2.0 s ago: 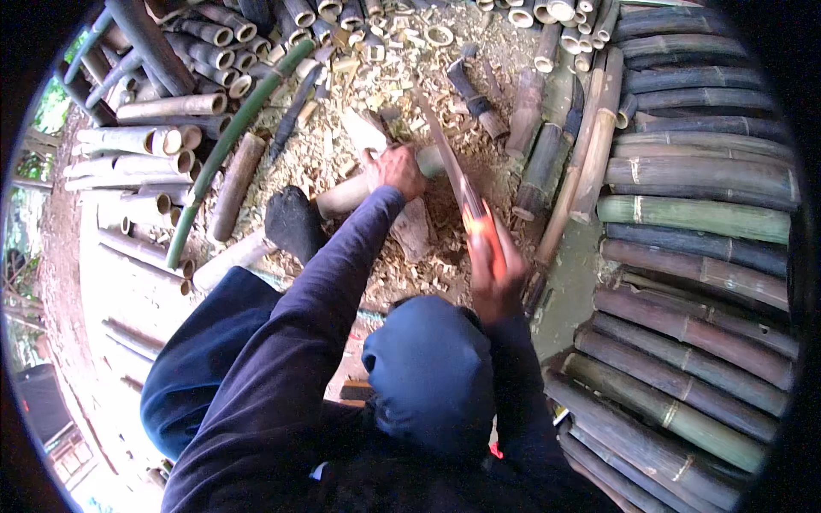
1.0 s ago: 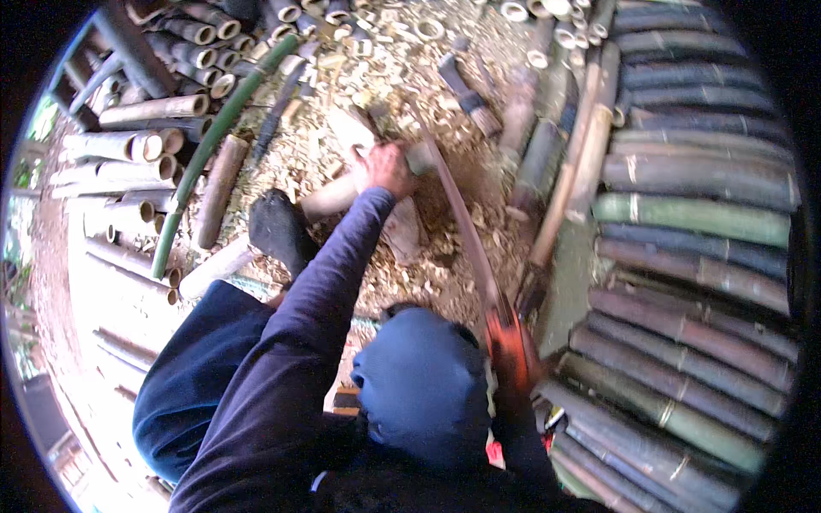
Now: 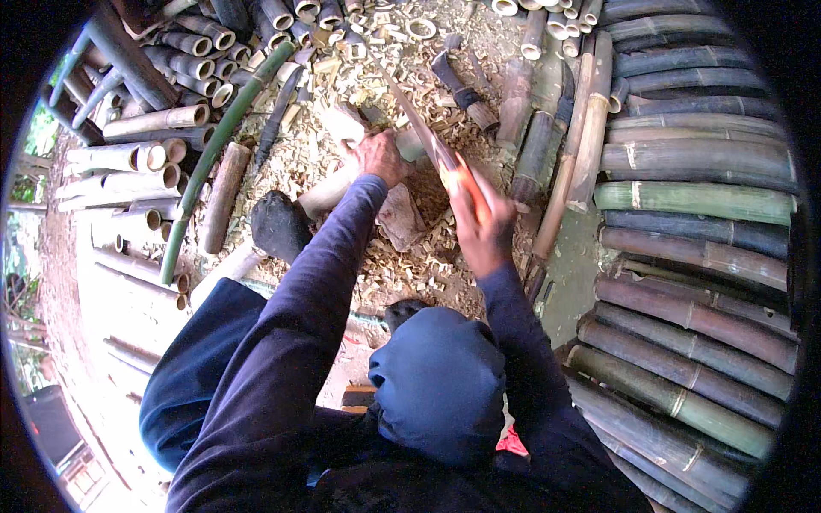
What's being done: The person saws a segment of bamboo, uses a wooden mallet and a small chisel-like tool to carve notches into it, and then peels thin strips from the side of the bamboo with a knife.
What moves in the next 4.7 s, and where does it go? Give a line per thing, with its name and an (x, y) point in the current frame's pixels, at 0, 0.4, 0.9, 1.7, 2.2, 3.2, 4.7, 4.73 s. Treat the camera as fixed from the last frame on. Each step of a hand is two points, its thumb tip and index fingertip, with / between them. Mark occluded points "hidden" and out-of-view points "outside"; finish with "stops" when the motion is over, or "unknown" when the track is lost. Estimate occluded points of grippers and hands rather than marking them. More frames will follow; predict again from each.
hand saw with orange handle: (436, 154) (442, 203) (504, 287) (439, 241) stops
pale gray-green bamboo segment: (316, 203) (310, 209) (315, 197) (271, 208) (244, 108) (207, 89) stops
brown bamboo segment with tan band: (594, 122) (594, 122) (594, 122) (594, 122) (587, 105) (340, 173) (325, 222) (326, 222)
left hand: (409, 166)/(394, 139) (402, 170)/(388, 143) (356, 172)/(354, 116) (266, 248)/(253, 224) (215, 142)/(195, 111) (308, 236)/(304, 205) (315, 258)/(292, 243) (315, 258)/(293, 243)
right hand: (460, 190)/(460, 175) (474, 259)/(478, 237) (504, 346)/(519, 319) (508, 282)/(516, 262) (564, 164)/(595, 169) (438, 244)/(457, 218) (418, 270)/(440, 241) (411, 260)/(434, 231)

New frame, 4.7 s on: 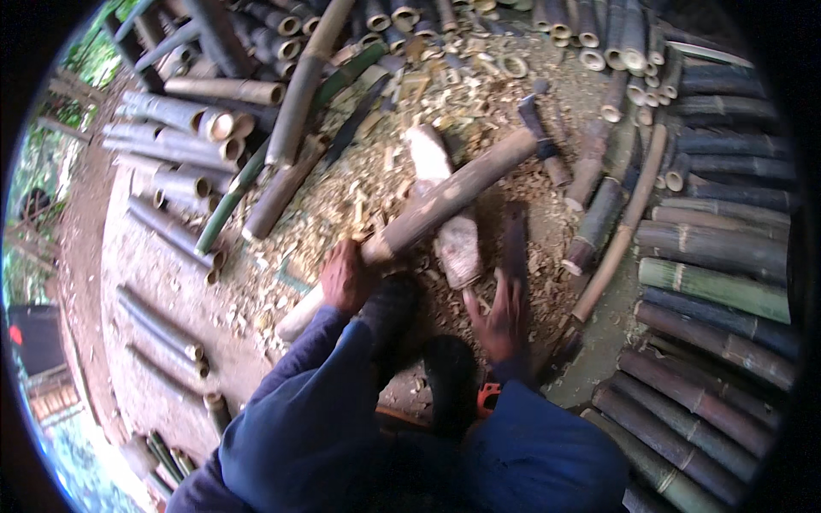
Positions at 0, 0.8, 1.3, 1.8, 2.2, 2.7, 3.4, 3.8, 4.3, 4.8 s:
hand saw with orange handle: (512, 276) (512, 276) (518, 324) (547, 322) (586, 297) (595, 258) (562, 246) (561, 243) (566, 246) (583, 295)
brown bamboo segment with tan band: (398, 239) (389, 237) (383, 243) (378, 237) (372, 247) (372, 252) (373, 255) (375, 252) (376, 249) (383, 248)
left hand: (375, 269)/(356, 248) (363, 267)/(362, 213) (359, 263)/(357, 230) (350, 264)/(351, 234) (348, 273)/(349, 240) (303, 288)/(303, 258) (312, 278)/(295, 256) (310, 284)/(303, 253) (319, 279)/(307, 236) (500, 185)/(480, 180)
right hand: (470, 298)/(499, 275) (491, 380)/(500, 374) (462, 333)/(471, 324) (425, 290)/(435, 278) (477, 296)/(484, 282) (599, 350)/(605, 338) (584, 344)/(589, 332) (582, 342)/(589, 331) (582, 345)/(591, 334) (605, 370)/(604, 344)

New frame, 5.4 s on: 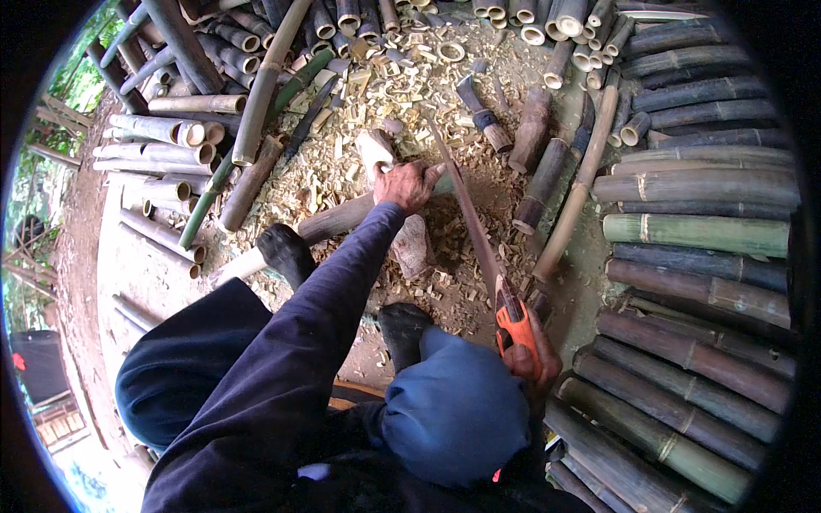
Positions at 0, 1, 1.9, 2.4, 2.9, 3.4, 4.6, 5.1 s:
hand saw with orange handle: (488, 256) (485, 265) (462, 184) (472, 224) (486, 264) (521, 250) (548, 376) (553, 372)
brown bamboo segment with tan band: (327, 223) (339, 226) (337, 225) (336, 225) (334, 229) (326, 223) (278, 114) (329, 213)
left hand: (443, 167)/(428, 168) (430, 194)/(427, 175) (432, 190)/(425, 180) (424, 197)/(417, 185) (426, 197)/(415, 183) (426, 185)/(420, 156) (302, 128)/(288, 93) (376, 223)/(375, 178)
right hand: (528, 347)/(520, 311) (492, 308)/(499, 281) (487, 239)/(491, 222) (493, 285)/(496, 262) (499, 318)/(501, 303) (566, 353)/(563, 315) (583, 383)/(568, 387) (592, 385)/(578, 377)

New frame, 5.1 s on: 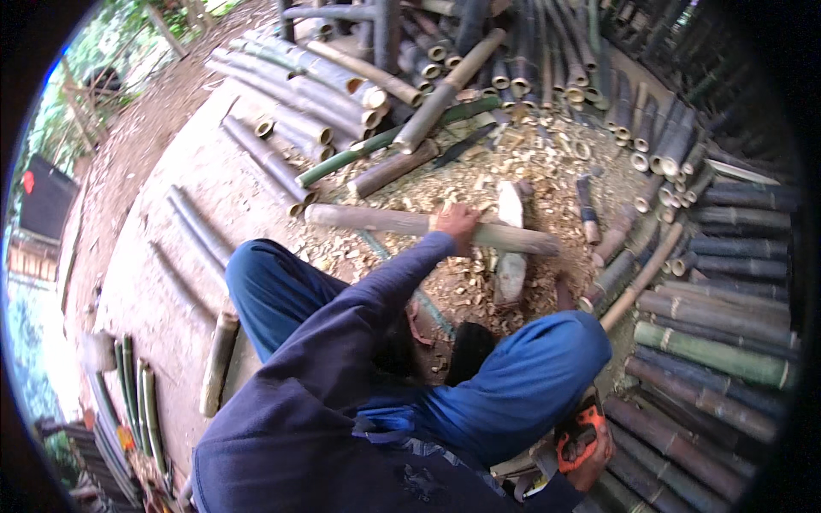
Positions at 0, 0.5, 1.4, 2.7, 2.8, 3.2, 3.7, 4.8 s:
hand saw with orange handle: (577, 408) (619, 304) (605, 240) (567, 282) (572, 268) (575, 270) (599, 228) (585, 413)
left hand: (467, 250)/(480, 215) (529, 218)/(517, 210) (532, 234)/(513, 229) (513, 253)/(516, 230) (509, 255)/(514, 234) (502, 251)/(507, 231) (509, 249)/(515, 227) (501, 157)/(507, 146)
right hand: (606, 422)/(593, 417) (597, 403)/(597, 379) (544, 310)/(555, 295) (536, 354)/(541, 343) (538, 359)/(543, 346) (536, 339)/(548, 327) (550, 294)/(556, 280) (533, 442)/(548, 435)

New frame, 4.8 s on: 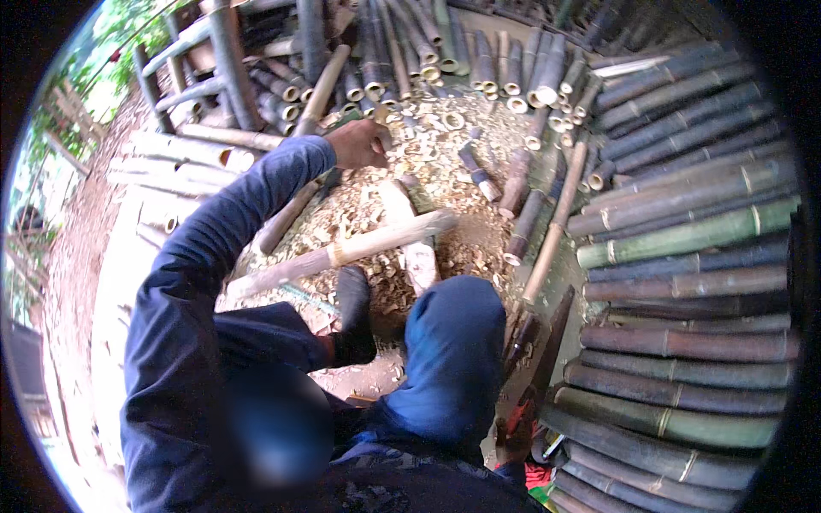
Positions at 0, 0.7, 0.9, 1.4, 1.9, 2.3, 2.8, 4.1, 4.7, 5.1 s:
hand saw with orange handle: (545, 366) (508, 287) stops
brown bamboo segment with tan band: (340, 253) (345, 262) (342, 262) (369, 210) (414, 243) (408, 232) (413, 239) (417, 232) stops
rough pale wooden block: (410, 237) (410, 237) (412, 228) (421, 220) (409, 214) stops
chisel with round wooden handle: (520, 341) (520, 341) (520, 341) (520, 341) (520, 341) (419, 297) (348, 213) (348, 223) (347, 224) (397, 256)
left hand: (382, 164)/(385, 152) (354, 250)/(358, 257) (351, 262)/(353, 260) (383, 224)/(383, 211) (425, 258)/(421, 255) (425, 272)/(420, 239) (359, 218)/(348, 209) (363, 224)/(352, 202) (363, 225)/(349, 204) (413, 253)/(400, 258)
right hand: (526, 410)/(540, 398) (440, 279)/(457, 257) (415, 291)/(435, 267) (447, 253)/(447, 207) (555, 303)/(570, 305) (527, 311)/(534, 306) (419, 272)/(438, 265) (416, 249)/(420, 245) (410, 253)/(434, 241) (518, 181)/(534, 178)

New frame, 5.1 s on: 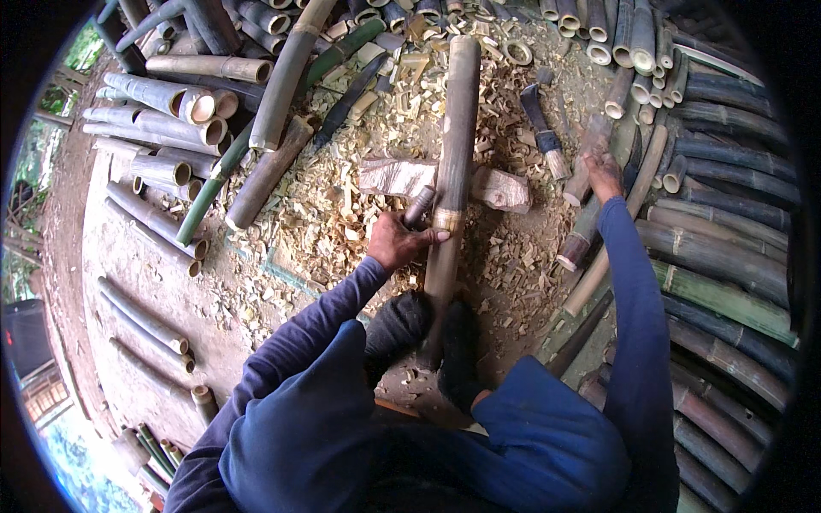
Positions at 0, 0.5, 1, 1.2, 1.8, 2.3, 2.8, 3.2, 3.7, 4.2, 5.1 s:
chisel with round wooden handle: (413, 215) (526, 138) (529, 154) (516, 160) (507, 136) (509, 140) (480, 143) (451, 131) (461, 132) (463, 131) (508, 122)
wooden club mallet: (588, 159) (603, 162) (652, 220) (655, 223) (631, 225) (618, 222) (764, 156) hidden hidden outside (667, 213)
left hand: (439, 236)/(420, 237) (562, 155)/(557, 147) (543, 176)/(544, 141) (559, 187)/(544, 153) (545, 154)/(532, 162) (550, 155)/(521, 171) (524, 151)/(508, 158) (488, 137)/(472, 142) (495, 135)/(478, 146) (491, 148)/(492, 130) (552, 130)/(550, 140)
right hand: (583, 152)/(599, 151) (614, 171)/(602, 166) (649, 243)/(639, 194) (655, 263)/(636, 205) (633, 283)/(615, 223) (621, 278)/(603, 224) (734, 210)/(760, 144) unknown

